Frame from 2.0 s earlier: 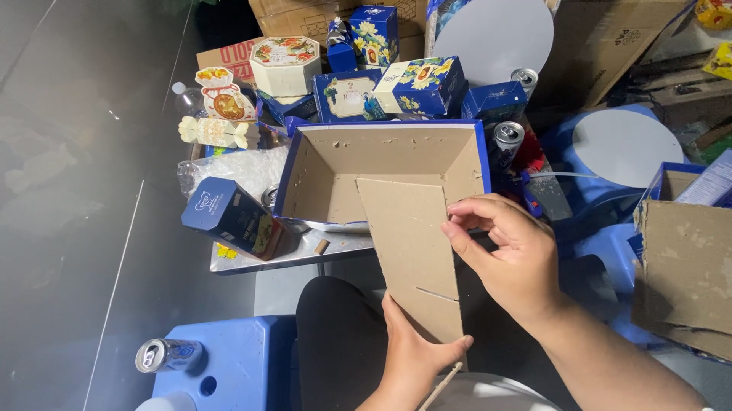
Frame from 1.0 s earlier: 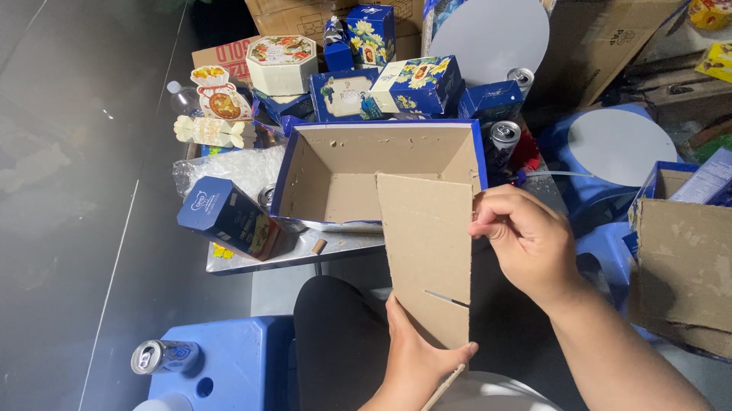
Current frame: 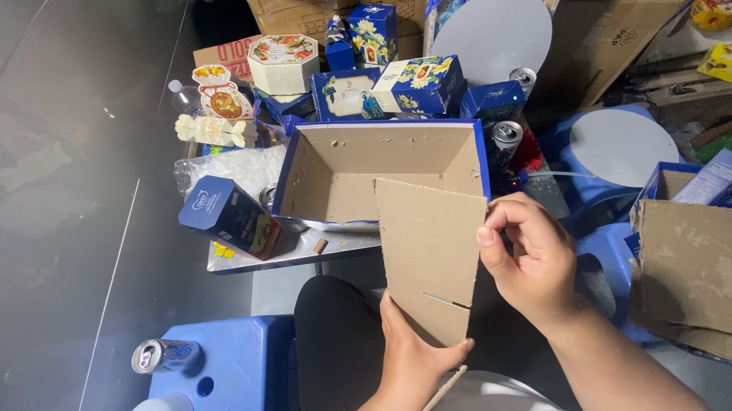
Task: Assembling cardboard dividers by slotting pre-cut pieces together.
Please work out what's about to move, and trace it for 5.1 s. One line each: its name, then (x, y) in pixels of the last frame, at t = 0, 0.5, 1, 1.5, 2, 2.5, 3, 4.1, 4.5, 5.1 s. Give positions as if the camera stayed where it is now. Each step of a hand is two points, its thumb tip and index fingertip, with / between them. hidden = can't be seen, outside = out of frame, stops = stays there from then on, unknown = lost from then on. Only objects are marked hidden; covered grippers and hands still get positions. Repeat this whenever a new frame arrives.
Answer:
slotted rectangular cardboard divider: (431, 260) (413, 261) (417, 262) (423, 262) (422, 261) (425, 260) (431, 261) (440, 260) stops
right hand: (487, 229)/(492, 229) (498, 235)/(494, 232) (472, 237)/(454, 223) (461, 241)/(474, 228) (468, 239)/(477, 229) (463, 234)/(468, 237) (473, 236)/(492, 220) (486, 245)/(510, 233) (486, 241)/(498, 228) (488, 243)/(491, 243)

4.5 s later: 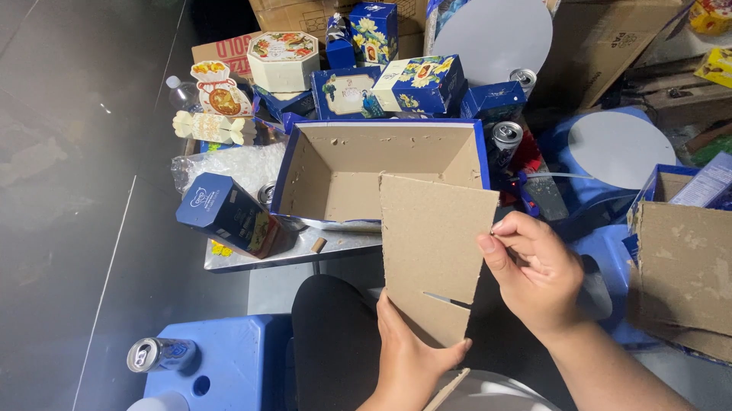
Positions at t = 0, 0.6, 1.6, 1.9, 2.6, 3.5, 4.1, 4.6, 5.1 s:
slotted rectangular cardboard divider: (435, 260) (438, 257) (503, 273) (513, 290) (471, 360) (483, 347) (465, 344) (465, 355) (459, 348)
left hand: (470, 344)/(393, 285) (472, 345)/(396, 286) (456, 338)/(440, 319) (481, 362)/(481, 360) (467, 369)/(474, 345) (472, 367)/(471, 347) (457, 357)/(451, 336) (454, 363)/(454, 345) (452, 359)/(451, 344)
right hand: (488, 241)/(500, 228) (490, 243)/(493, 243) (520, 281)/(531, 254) (551, 220)/(543, 191) (439, 321)/(415, 283) (505, 340)/(518, 351) (509, 319)/(516, 334) (484, 345)/(488, 340) (479, 318)/(492, 333)

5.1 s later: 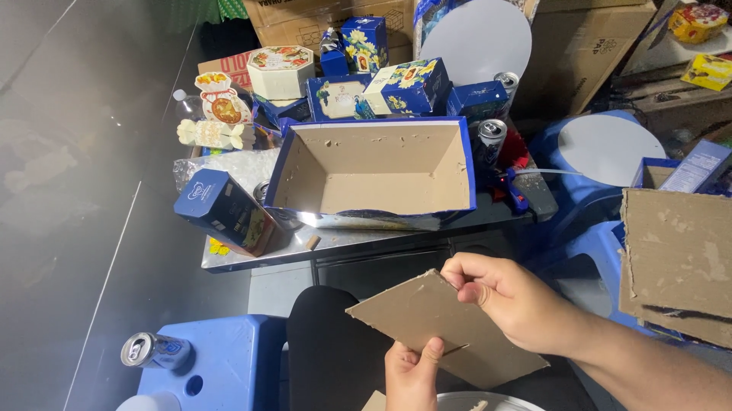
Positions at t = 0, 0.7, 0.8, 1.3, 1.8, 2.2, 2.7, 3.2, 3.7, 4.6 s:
slotted rectangular cardboard divider: (446, 328) (443, 323) (441, 323) (443, 327) (441, 325) (435, 322) (437, 323) (434, 322) stops
left hand: (438, 337)/(439, 326) (431, 337)/(431, 322) (429, 336)/(429, 320) (431, 337)/(430, 318) (427, 335)/(426, 316) (421, 330)/(418, 312) (423, 333)/(423, 316) (421, 331)/(418, 318) (411, 330)/(405, 307) (407, 328)/(400, 304)
right hand: (456, 283)/(469, 297) (455, 272)/(457, 279) (452, 267)/(441, 266) (454, 294)/(447, 296) (463, 288)/(464, 298) (452, 280)/(430, 287) (446, 287)/(449, 298) (450, 278)/(452, 287) (457, 271)/(453, 276) (462, 271)/(461, 278)

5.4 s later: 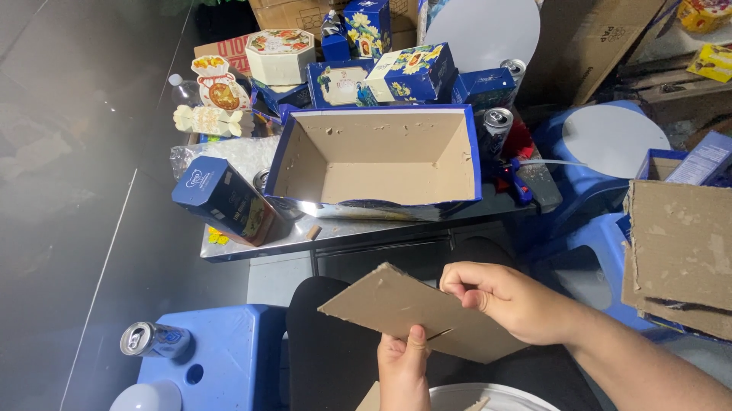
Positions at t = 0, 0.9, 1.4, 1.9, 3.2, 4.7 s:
left hand: (417, 326)/(412, 305) (424, 326)/(420, 304) (426, 327)/(423, 308) (427, 322)/(422, 304) (399, 314)/(401, 290) (404, 315)/(409, 287)
right hand: (454, 289)/(475, 303) (460, 300)/(466, 305) (468, 302)/(478, 308) (473, 291)/(482, 297) (461, 263)/(464, 271) (471, 294)/(458, 290)

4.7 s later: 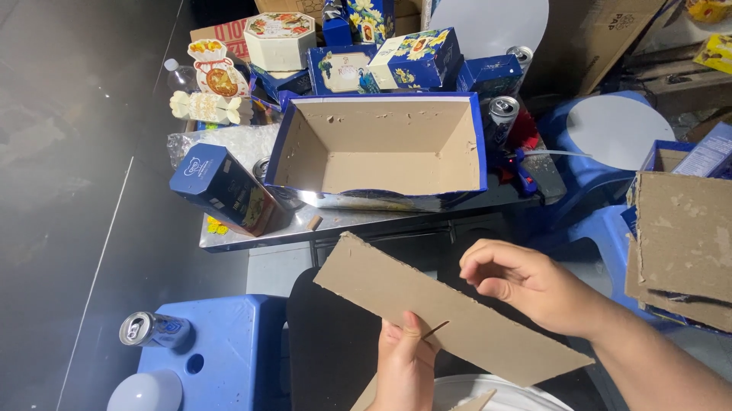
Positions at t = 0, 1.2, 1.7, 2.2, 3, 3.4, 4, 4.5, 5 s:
slotted rectangular cardboard divider: (441, 312) (431, 297) (416, 295) (415, 291) (433, 294) stops
left hand: (409, 307)/(412, 279) (415, 311)/(410, 292) (405, 309)/(399, 289) (416, 311)/(420, 298) (433, 321)/(442, 308) (436, 323)/(447, 310) (432, 326)/(438, 311) (433, 328)/(437, 311) (433, 328)/(442, 319)
right hand: (478, 286)/(464, 282) (480, 285)/(477, 287) (550, 211)/(544, 234) (479, 234)/(470, 244) (449, 252)/(456, 238) (456, 253)/(461, 244) (450, 265)/(460, 247) (450, 262)/(462, 253) (448, 260)/(457, 247)

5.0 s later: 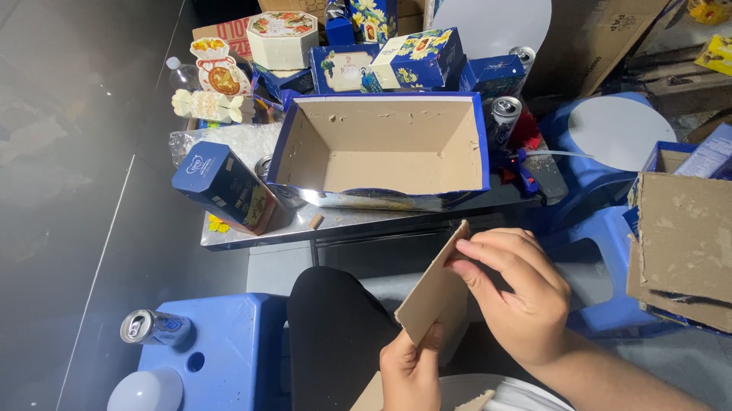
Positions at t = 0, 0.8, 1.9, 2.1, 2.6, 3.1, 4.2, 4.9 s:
slotted rectangular cardboard divider: (436, 297) (424, 293) (437, 312) (437, 310) (484, 276) (563, 220) (444, 283) (416, 247)
angled cardboard divider piece: (369, 396) (369, 396) (369, 396) (369, 396) (396, 396) (372, 303) (372, 215) (437, 211)
left hand: (436, 327)/(445, 318) (422, 317)/(426, 303) (371, 313)/(384, 288) (379, 312)/(396, 283) (496, 369)/(514, 373) (365, 287)/(372, 293) (394, 275)/(414, 291) (441, 292)/(403, 233)
right hand: (453, 258)/(462, 246) (482, 284)/(482, 282) (502, 299)/(489, 297) (480, 307)/(471, 298) (522, 243)/(516, 246) (586, 210)/(579, 191) (478, 295)/(520, 318) (468, 309)/(446, 267)

